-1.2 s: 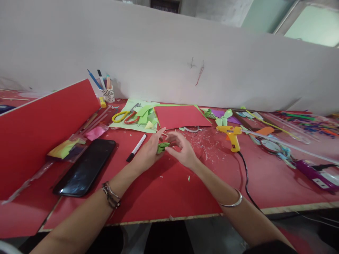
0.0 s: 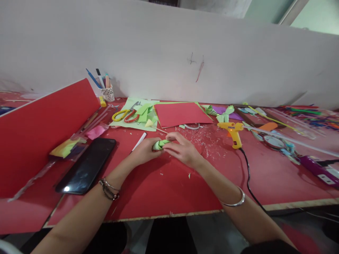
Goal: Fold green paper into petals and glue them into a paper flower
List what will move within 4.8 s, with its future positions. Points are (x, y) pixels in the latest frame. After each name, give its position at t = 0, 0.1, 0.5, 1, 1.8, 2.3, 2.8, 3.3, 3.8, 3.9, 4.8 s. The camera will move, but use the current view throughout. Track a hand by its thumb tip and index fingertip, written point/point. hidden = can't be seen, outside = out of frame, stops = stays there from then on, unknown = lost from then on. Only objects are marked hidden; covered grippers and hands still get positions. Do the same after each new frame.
green paper flower: (161, 145) (161, 144) (164, 140) (166, 139) (166, 137) (166, 145) (164, 148) (166, 149) (167, 139) (167, 139) (169, 142)
left hand: (162, 151)/(162, 150) (164, 151)/(163, 149) (164, 148)/(165, 139) (163, 147)/(163, 131) (162, 145)/(163, 127) (160, 151)/(163, 126) (160, 152)/(169, 146) (162, 149)/(166, 147) (165, 149)/(168, 143) (162, 145)/(166, 139) (161, 138)/(164, 135)
right hand: (166, 149)/(164, 150) (167, 148)/(164, 149) (167, 143)/(167, 144) (168, 142)/(167, 144) (172, 138)/(171, 138) (161, 150)/(160, 141) (161, 153)/(156, 143) (159, 153)/(161, 145) (164, 144)/(165, 141) (167, 142)/(166, 140) (165, 147)/(166, 149)

